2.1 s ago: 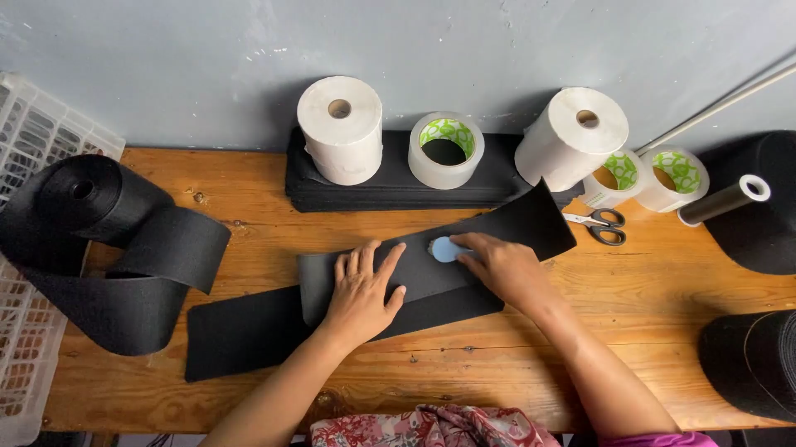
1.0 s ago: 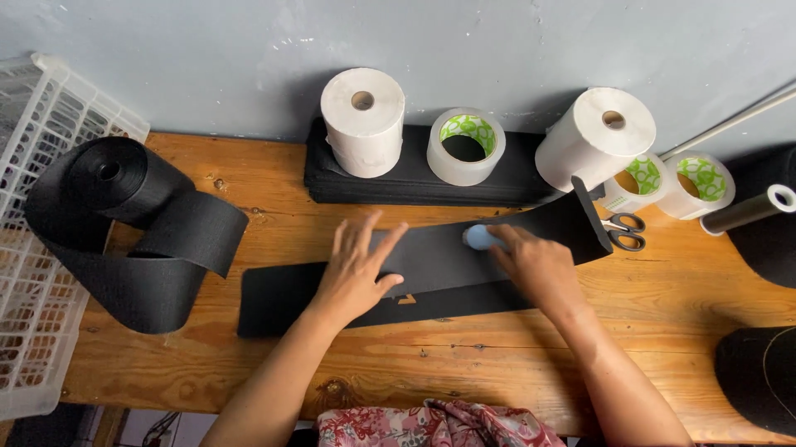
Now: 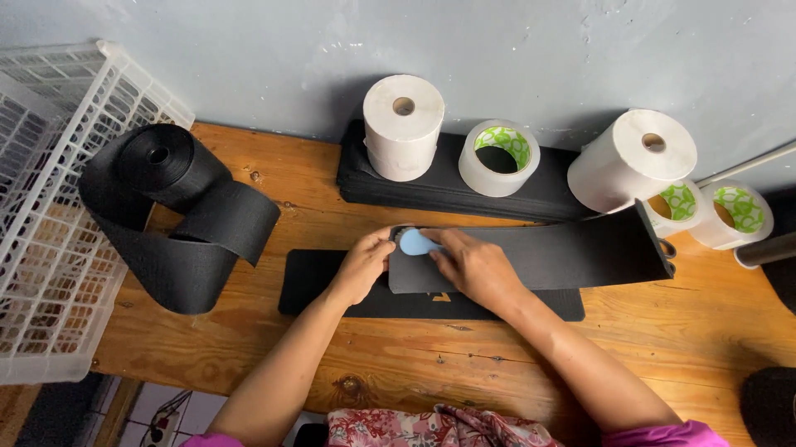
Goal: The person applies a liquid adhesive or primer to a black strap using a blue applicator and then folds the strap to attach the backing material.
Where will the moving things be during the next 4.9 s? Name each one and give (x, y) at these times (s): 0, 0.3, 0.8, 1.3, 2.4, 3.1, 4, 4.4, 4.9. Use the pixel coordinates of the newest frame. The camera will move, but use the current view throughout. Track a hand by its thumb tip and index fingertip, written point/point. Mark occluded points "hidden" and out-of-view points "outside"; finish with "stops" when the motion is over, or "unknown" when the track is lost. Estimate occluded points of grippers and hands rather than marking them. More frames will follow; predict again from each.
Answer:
small light-blue brush: (424, 243) (433, 224) (402, 275) (404, 278) (449, 236) (571, 246) (601, 267) (607, 273) (610, 283)
plain black strap: (532, 256) (526, 252) (523, 252) (523, 255) (509, 247) (510, 254) (461, 253) (490, 250) (493, 251)
left hand: (402, 241)/(414, 226) (397, 238)/(407, 222) (394, 220)/(403, 209) (386, 224)/(397, 216) (393, 232)/(395, 213) (390, 234)/(395, 213) (342, 229)/(351, 215) (416, 238)/(432, 209) (502, 307)/(511, 269)
right hand: (430, 251)/(421, 233) (440, 235)/(439, 220) (407, 279)/(398, 266) (413, 284)/(403, 271) (459, 243)/(452, 228) (576, 256)/(579, 241) (612, 277)/(610, 262) (621, 283)/(614, 263) (626, 291)/(617, 271)

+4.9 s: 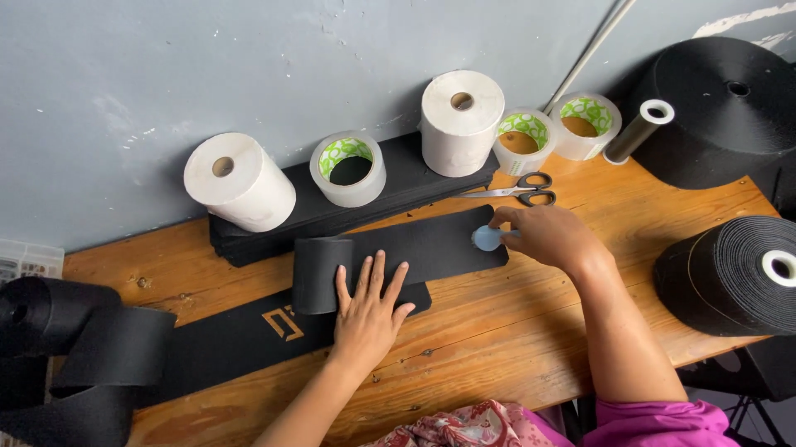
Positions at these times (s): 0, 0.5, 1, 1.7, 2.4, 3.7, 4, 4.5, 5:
small light-blue brush: (496, 237) (484, 231) (387, 253) (400, 224) (483, 232) (504, 268) (506, 351) (490, 203) (444, 227)
plain black strap: (379, 257) (370, 274) (346, 280) (339, 287) (341, 277) stops
left hand: (411, 304)/(404, 265) (398, 314)/(401, 275) (395, 314)/(402, 279) (408, 323)/(417, 288) (406, 320)/(415, 285) (407, 297)/(409, 263) (405, 297)/(412, 264) (406, 298)/(413, 268) (408, 302)/(415, 271)
right hand: (509, 240)/(499, 223) (497, 234)/(489, 224) (387, 261)/(385, 242) (412, 228)/(400, 219) (490, 223)/(486, 219) (515, 270)/(507, 263) (515, 347)/(500, 344) (495, 218)/(494, 204) (451, 232)/(452, 228)

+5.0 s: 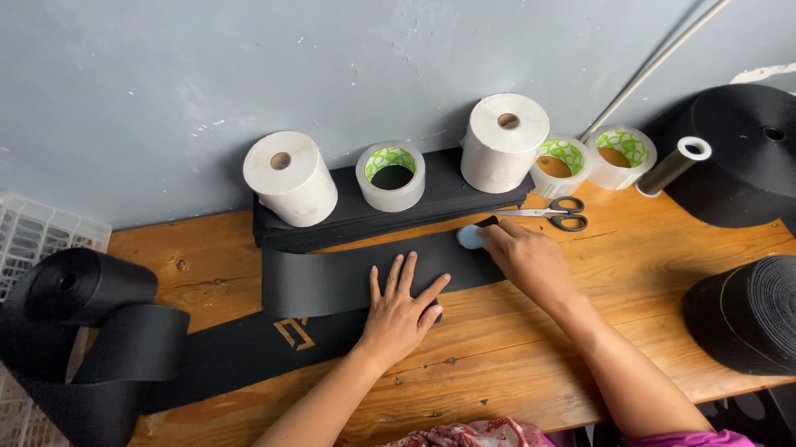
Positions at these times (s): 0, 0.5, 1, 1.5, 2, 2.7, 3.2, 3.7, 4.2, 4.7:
small light-blue brush: (480, 237) (478, 243) (495, 223) (490, 228) (500, 269) (509, 268) (496, 241) (489, 237) (502, 238) (521, 266)
left hand: (437, 307)/(446, 278) (440, 313)/(448, 278) (440, 315)/(446, 279) (440, 315)/(447, 282) (445, 319)/(455, 285) (446, 318)/(458, 286) stops
right hand: (487, 243)/(488, 239) (482, 248)/(478, 236) (501, 228)/(499, 217) (499, 235)/(494, 224) (508, 272)/(502, 266) (519, 271)/(510, 261) (505, 247)/(502, 236) (494, 241)/(491, 237) (512, 245)/(508, 236) (531, 269)/(527, 263)

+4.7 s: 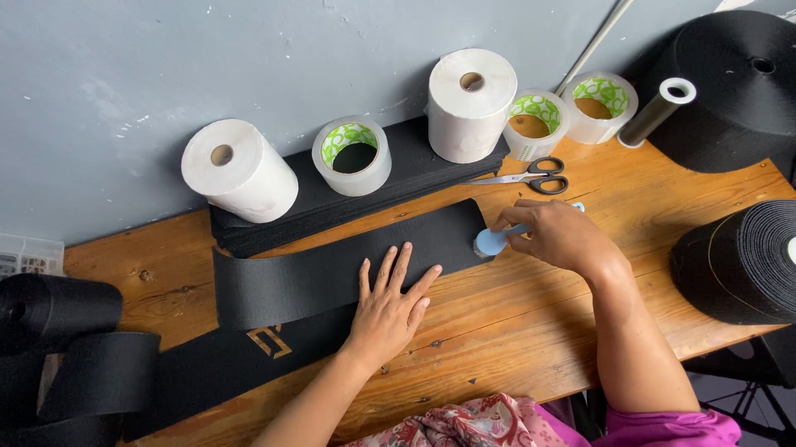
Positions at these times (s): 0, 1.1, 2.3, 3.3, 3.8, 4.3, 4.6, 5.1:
small light-blue brush: (500, 237) (481, 201) (395, 243) (429, 228) (474, 226) (508, 218) (503, 205) (470, 205)
left hand: (423, 301)/(439, 268) (422, 301)/(437, 269) (426, 297)/(434, 263) (421, 300)/(410, 255) stops
right hand: (511, 240)/(506, 234) (489, 209)/(485, 199) (409, 249)/(396, 237) (427, 230)/(429, 220) (468, 224)/(472, 216) (501, 214)/(507, 216) (498, 196)/(505, 194) (472, 207)/(476, 199)

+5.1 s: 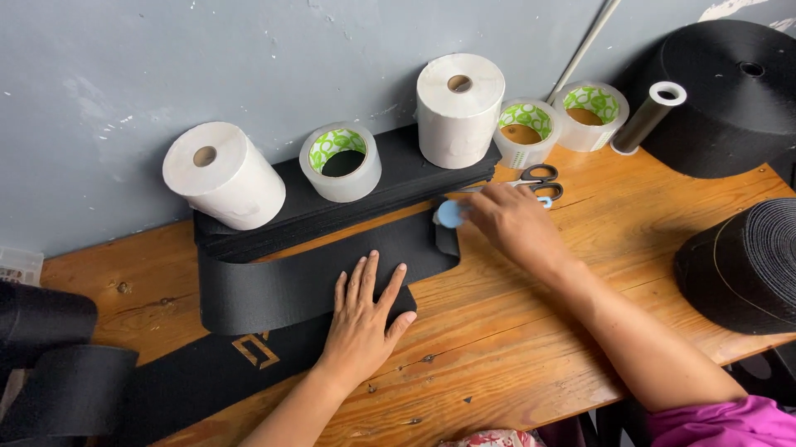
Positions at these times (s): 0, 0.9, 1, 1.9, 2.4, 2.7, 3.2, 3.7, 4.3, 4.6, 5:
small light-blue brush: (461, 212) (434, 225) (448, 218) (453, 272) (453, 324) (473, 271) (526, 195) (477, 219) (454, 227) (476, 210) (437, 246)
plain black strap: (336, 271) (336, 271) (336, 271) (325, 282) (328, 294) (338, 286) (373, 241) (344, 285) (355, 273) (337, 287) (337, 287)
left hand: (413, 314)/(404, 265) (413, 315)/(418, 275) (412, 314)/(416, 275) (389, 307)/(391, 272) (389, 293)/(389, 273) (390, 294)/(395, 260) (238, 318)/(239, 302) (199, 301)/(181, 289) (434, 312)/(428, 263) (434, 304)/(431, 262) (433, 305)/(430, 262)
right hand: (464, 214)/(468, 206) (444, 228)/(442, 225) (457, 225)/(452, 218) (479, 257)/(421, 263) (458, 298)/(409, 318) (467, 246)/(462, 254) (534, 196)/(525, 174) (482, 225)/(470, 205) (470, 234)/(457, 213) (490, 218)/(472, 184) (441, 250)/(433, 241)

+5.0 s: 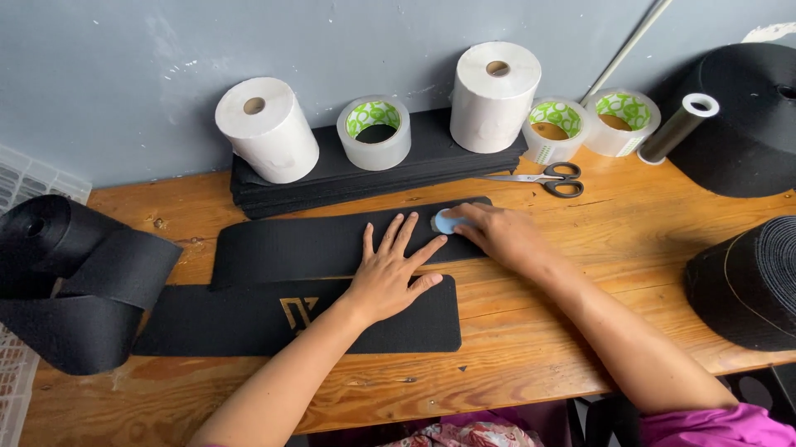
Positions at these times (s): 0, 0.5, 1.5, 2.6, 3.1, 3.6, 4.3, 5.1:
small light-blue brush: (454, 222) (456, 215) (476, 207) (515, 230) (519, 227) (489, 213) (508, 191) (440, 214)
plain black strap: (354, 245) (354, 245) (354, 245) (354, 245) (354, 247) (384, 251) (411, 240) (433, 246)
right hand: (457, 226)/(450, 217) (459, 221)/(456, 209) (480, 209)/(476, 198) (511, 231)/(515, 220) (511, 221)/(516, 216) (490, 214)/(495, 204) (507, 195)/(515, 180) (439, 216)/(440, 201)

